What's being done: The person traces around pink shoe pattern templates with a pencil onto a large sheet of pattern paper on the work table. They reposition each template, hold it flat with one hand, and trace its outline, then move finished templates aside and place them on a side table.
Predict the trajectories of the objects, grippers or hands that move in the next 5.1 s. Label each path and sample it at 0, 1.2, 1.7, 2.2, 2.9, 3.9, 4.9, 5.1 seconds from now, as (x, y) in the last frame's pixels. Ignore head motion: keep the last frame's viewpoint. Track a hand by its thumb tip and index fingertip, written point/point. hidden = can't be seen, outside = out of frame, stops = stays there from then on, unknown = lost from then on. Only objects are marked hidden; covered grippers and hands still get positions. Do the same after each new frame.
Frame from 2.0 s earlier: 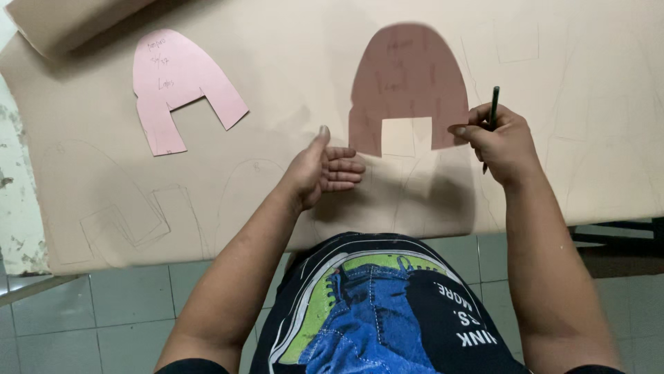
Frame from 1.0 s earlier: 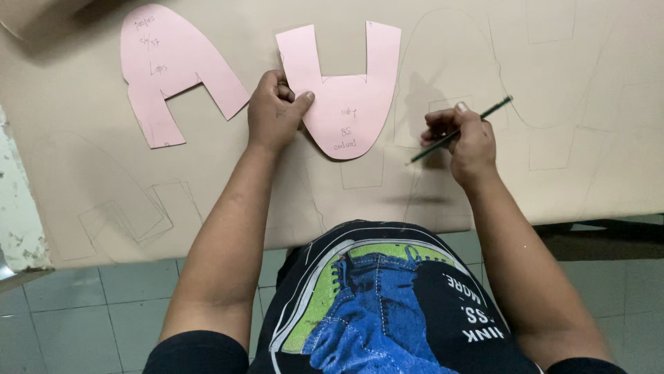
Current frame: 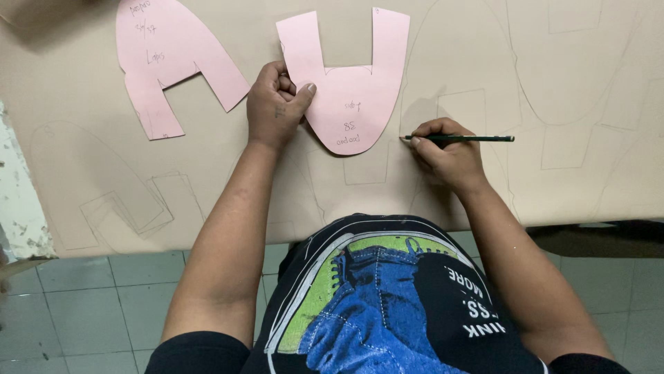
pink shoe template marked 38: (351, 98) (353, 98) (358, 100) (448, 93) (471, 55) (464, 51) stops
dark green pencil: (458, 138) (484, 131) (449, 110) (551, 106) (540, 67) (522, 64) (529, 60) (530, 62)
left hand: (311, 87)/(297, 72) (311, 91)/(300, 74) (313, 96)/(300, 83) (376, 111)/(383, 109) (399, 118)/(413, 57) (400, 113)/(416, 63) (407, 125)/(414, 63) (405, 128)/(413, 65)
right hand: (416, 141)/(418, 135) (456, 125)/(447, 130) (435, 122)/(427, 114) (528, 106)/(481, 118) (508, 87)/(517, 67) (498, 82)/(519, 47) (498, 86)/(516, 62) (499, 86)/(516, 59)

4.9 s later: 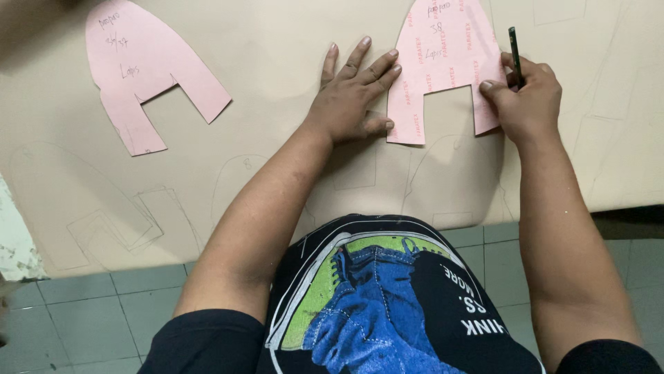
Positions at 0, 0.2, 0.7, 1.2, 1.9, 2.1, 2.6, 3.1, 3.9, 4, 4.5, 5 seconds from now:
pink shoe template marked 38: (447, 57) (448, 57) (447, 55) (444, 54) (445, 55) (444, 58) (427, 82) (331, 104) (339, 94) (339, 94) (339, 86) (341, 84)
dark green pencil: (516, 60) (516, 62) (461, 120) (429, 135) (453, 140) (491, 93) (522, 99) (421, 47) (402, 53) (400, 55) (398, 55) (430, 37)
left hand: (394, 134)/(398, 70) (392, 137)/(397, 72) (386, 124)/(394, 64) (387, 119)/(393, 63) (389, 119)/(396, 64) (384, 109)/(389, 67) (347, 84)/(363, 91) (282, 87)/(269, 58) (286, 78)/(270, 57) (286, 77)/(268, 53) (288, 68)/(262, 31) (289, 63)/(265, 26)
right hand: (485, 88)/(503, 62) (486, 88)/(502, 60) (428, 122)/(418, 126) (394, 140)/(394, 133) (417, 140)/(416, 141) (485, 121)/(493, 101) (481, 123)/(486, 112) (408, 76)/(408, 47) (401, 82)/(395, 57) (394, 90)/(396, 58) (390, 88)/(396, 46) (415, 74)/(411, 60)

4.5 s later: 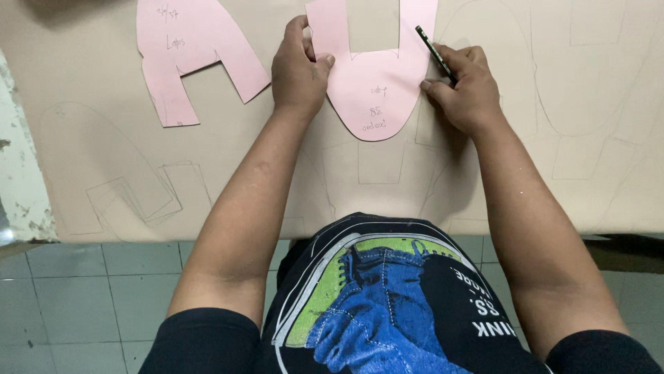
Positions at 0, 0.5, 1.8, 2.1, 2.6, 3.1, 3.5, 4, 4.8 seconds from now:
pink shoe template marked 38: (376, 81) (378, 79) (375, 76) (377, 75) (371, 74) (372, 75) (373, 73) (372, 74) (375, 57)
dark green pencil: (437, 55) (471, 40) (416, 99) (416, 100) (408, 100) (409, 101) (411, 98) (408, 103) (318, 85)
left hand: (327, 59)/(306, 20) (329, 54)/(310, 15) (330, 54)/outside (331, 53)/outside (338, 71)/(326, 38) (354, 106)/(334, 52) (356, 104)/(335, 50) (364, 126)/(336, 49) (377, 140)/(379, 119)
right hand: (426, 87)/(436, 47) (452, 75)/(449, 62) (408, 115)/(428, 81) (409, 117)/(426, 84) (405, 116)/(421, 85) (406, 117)/(421, 87) (407, 116)/(422, 89) (409, 119)/(418, 90) (309, 97)/(319, 98)

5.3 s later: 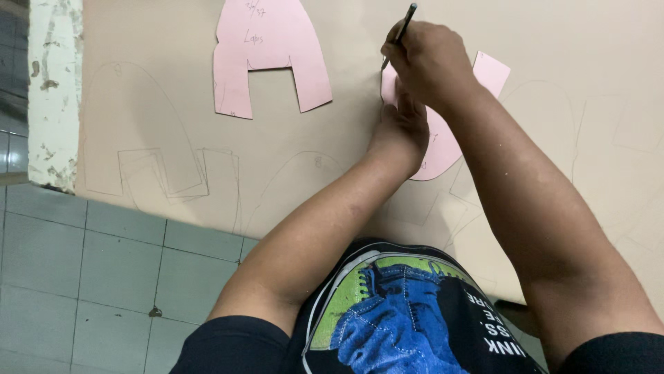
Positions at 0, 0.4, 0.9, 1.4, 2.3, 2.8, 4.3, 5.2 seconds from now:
pink shoe template marked 38: (441, 130) (433, 127) (430, 134) (437, 140) (441, 140) (442, 141) (402, 129) (314, 67)
dark green pencil: (399, 34) (403, 20) (457, 32) (482, 102) (534, 59) (557, 112) (442, 113) (428, 77)
pink shoe template marked 36/37: (270, 41) (270, 41) (270, 41) (270, 41) (270, 41) (270, 41) (270, 41) (140, 50)
left hand: (417, 124)/(395, 102) (389, 132)/(407, 78) (395, 169)/(402, 94) (407, 179)/(417, 113) (398, 151)/(455, 116) (400, 157)/(454, 116) (360, 102)/(386, 92) (216, 120)/(224, 102)
right hand: (385, 47)/(393, 50) (389, 24)/(393, 26) (442, 38)/(441, 40) (465, 106)/(468, 108) (517, 62)/(514, 64) (540, 105)/(540, 105) (420, 119)/(421, 117) (384, 102)/(387, 101)

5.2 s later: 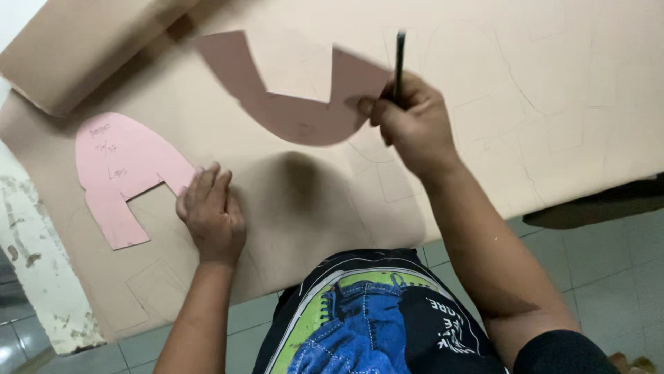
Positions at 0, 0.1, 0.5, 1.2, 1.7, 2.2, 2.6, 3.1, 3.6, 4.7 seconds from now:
pink shoe template marked 38: (299, 109) (279, 121) (288, 166) (299, 174) (303, 174) (298, 174) (305, 172) (314, 131) (311, 136) (311, 130)
dark green pencil: (398, 71) (373, 128) (398, 182) (483, 178) (483, 180) (480, 179) (477, 172) (384, 161) (377, 165) (374, 162)
pink shoe template marked 36/37: (130, 168) (181, 162) stops
left hand: (229, 194)/(227, 175) (237, 201)/(249, 193) (256, 222)/(242, 206) (268, 224)/(250, 210) (274, 224)/(254, 210) (269, 223)/(250, 210) (264, 220)/(261, 211) (283, 190)/(274, 179) (297, 216)/(282, 187) (293, 200)/(283, 183)
right hand: (372, 108)/(374, 106) (365, 154)/(357, 151) (410, 190)/(406, 167) (482, 184)/(483, 176) (484, 184)/(487, 175) (484, 184)/(486, 175) (471, 178)/(472, 170) (380, 177)/(384, 155) (377, 175)/(374, 155) (373, 169)/(371, 151)

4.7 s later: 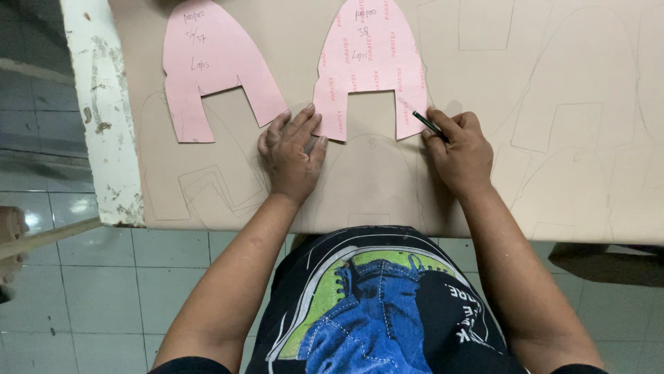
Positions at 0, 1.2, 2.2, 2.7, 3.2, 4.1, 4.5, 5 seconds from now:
pink shoe template marked 38: (370, 64) (369, 66) (370, 66) (365, 61) (364, 57) (355, 54) (360, 64) (358, 69)
dark green pencil: (431, 126) (429, 124) (429, 126) (427, 126) (319, 92) outside (449, 28) (463, 146)
left hand: (325, 143)/(319, 120) (322, 143)/(317, 121) (325, 145)/(319, 126) (389, 125)/(373, 80) (397, 121)/(381, 78) (322, 129)/(382, 73) (393, 132)/(387, 69) (394, 130)/(374, 76)
right hand: (427, 133)/(432, 112) (424, 136)/(428, 110) (425, 137)/(429, 111) (424, 140)/(426, 114) (311, 102)/(313, 100) outside (431, 27)/(435, 29) (444, 141)/(449, 137)

